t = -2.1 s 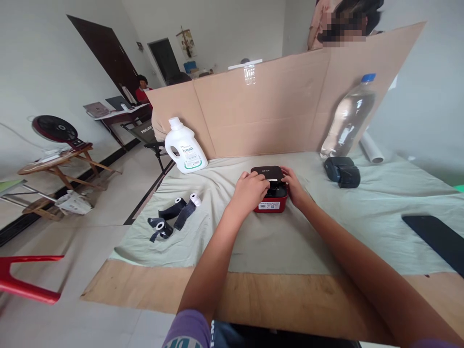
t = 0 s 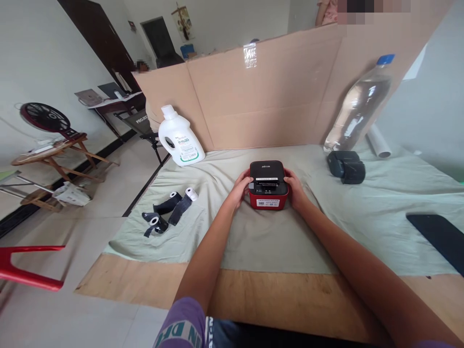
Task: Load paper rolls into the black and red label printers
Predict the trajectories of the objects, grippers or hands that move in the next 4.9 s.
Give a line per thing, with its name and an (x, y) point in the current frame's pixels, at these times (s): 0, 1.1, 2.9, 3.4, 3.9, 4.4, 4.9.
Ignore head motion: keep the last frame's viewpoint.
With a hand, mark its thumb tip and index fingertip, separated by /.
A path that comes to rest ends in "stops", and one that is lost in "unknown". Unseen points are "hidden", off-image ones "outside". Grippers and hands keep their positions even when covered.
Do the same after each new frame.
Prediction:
red and black label printer: (268, 187) (269, 186) (192, 168) stops
small black label printer: (346, 167) (346, 167) (346, 167) (346, 167) (342, 163) (272, 189) (269, 193)
left hand: (253, 178)/(253, 169) (253, 180)/(253, 170) (178, 166)/(178, 167) (256, 218)/(260, 205) (270, 238)/(274, 220) (267, 240)/(272, 222) (257, 235)/(265, 228)
right hand: (283, 177)/(279, 169) (283, 178)/(279, 171) (185, 175)/(191, 156) (313, 173)/(317, 164) (331, 170)/(358, 159) (263, 194)/(284, 177) (266, 189)/(284, 176)

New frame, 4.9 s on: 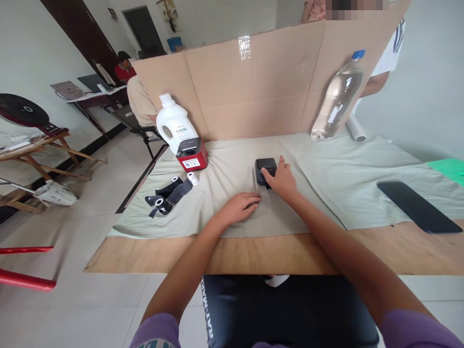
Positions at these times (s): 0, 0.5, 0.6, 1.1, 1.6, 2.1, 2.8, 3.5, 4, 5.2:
paper roll with black tail: hidden hidden hidden hidden (267, 168) (267, 168) (266, 166) (267, 163) (235, 164) (203, 189)
left hand: (257, 206)/(264, 201) (257, 167)/(256, 165) (258, 168)/(257, 166) (255, 170)/(256, 169) (258, 164)/(258, 159) (255, 159)/(256, 164) (265, 165)/(267, 162) (264, 169)/(266, 166) (234, 165)/(228, 163) (194, 174)/(192, 168)
right hand: (263, 169)/(278, 158) (276, 163)/(273, 162) (276, 163)/(273, 162) (277, 161)/(273, 162) (280, 159)/(276, 161) (280, 159)/(276, 161) (281, 159)/(276, 161) (280, 159)/(275, 161) (282, 159)/(277, 161) (284, 161)/(280, 159)

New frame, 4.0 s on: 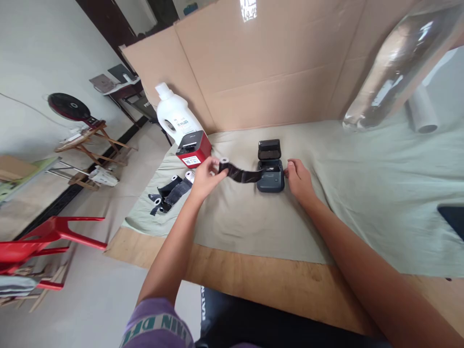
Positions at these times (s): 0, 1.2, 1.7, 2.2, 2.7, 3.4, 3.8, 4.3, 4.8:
paper roll with black tail: (228, 169) (199, 191) stops
white paper roll with dark tail: (187, 180) (189, 173) (261, 175) (265, 174) (265, 176) (268, 170) (269, 171) (269, 174) (269, 179)
left hand: (227, 170)/(221, 167) (191, 174)/(190, 168) (265, 178)/(263, 174) (273, 181)/(266, 157) (260, 173)/(258, 167) (266, 185)/(269, 176) (266, 186)/(263, 175) (271, 191)/(272, 190) (267, 194)/(271, 193)
right hand: (290, 162)/(285, 162) (292, 164)/(289, 160) (259, 167)/(256, 168) (273, 172)/(264, 165) (270, 176)/(265, 170) (274, 163)/(270, 160) (275, 162)/(279, 153) (274, 153)/(276, 146) (274, 165)/(270, 157)

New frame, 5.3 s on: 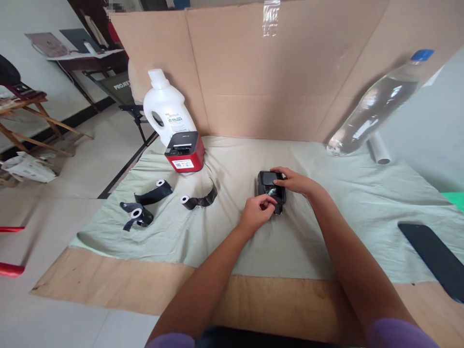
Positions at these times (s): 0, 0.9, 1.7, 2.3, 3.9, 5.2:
small black label printer: (271, 189) (271, 189) (272, 189) (272, 191) (345, 167) (345, 167)
paper roll with black tail: (193, 201) (193, 201) (193, 201) (193, 201) (193, 201) (162, 211)
left hand: (272, 207)/(276, 207) (268, 182)/(263, 172) (268, 182)/(262, 172) (268, 185)/(264, 187) (299, 188)/(300, 181) (169, 210)/(147, 202)
right hand: (274, 181)/(269, 172) (279, 184)/(272, 171) (278, 183)/(273, 171) (285, 193)/(278, 182) (375, 170)/(366, 166) (393, 172)/(389, 165)

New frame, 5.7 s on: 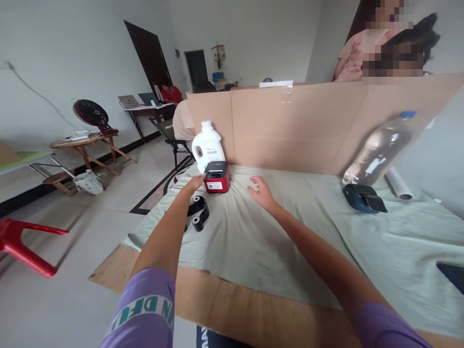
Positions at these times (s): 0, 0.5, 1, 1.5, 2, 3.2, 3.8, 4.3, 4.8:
red and black label printer: (217, 178) (222, 177) (284, 201) (288, 207) stops
left hand: (207, 173)/(207, 176) (211, 170)/(213, 169) (271, 201)/(266, 189) (276, 210)/(272, 196) (278, 212)/(270, 197) (273, 208)/(275, 207) (272, 212)/(273, 207) stops
right hand: (249, 187)/(249, 180) (214, 185)/(229, 166) (282, 218)/(302, 191) (288, 227)/(308, 201) (290, 225)/(305, 202) (290, 225)/(302, 205) (291, 225)/(303, 203) (291, 225)/(306, 200) (307, 186)/(302, 178)

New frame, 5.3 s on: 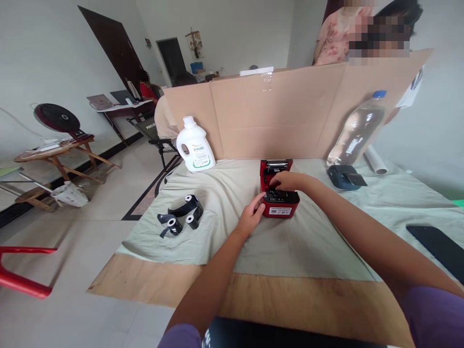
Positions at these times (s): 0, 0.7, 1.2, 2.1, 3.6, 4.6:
paper roll with black tail: (193, 220) (193, 220) (193, 220) (243, 190) (279, 194) (283, 199)
thin paper roll with black tail: (276, 186) (241, 183) (206, 200) (210, 198) stops
left hand: (264, 204)/(264, 194) (264, 205)/(266, 197) (264, 205)/(266, 191) (263, 203)/(267, 202) (273, 201)/(281, 201) (280, 217)/(283, 216)
right hand: (278, 191)/(272, 192) (237, 179)/(238, 178) (201, 193)/(205, 188) (247, 180)/(247, 182) (280, 184)/(274, 184) (295, 175)/(293, 176)

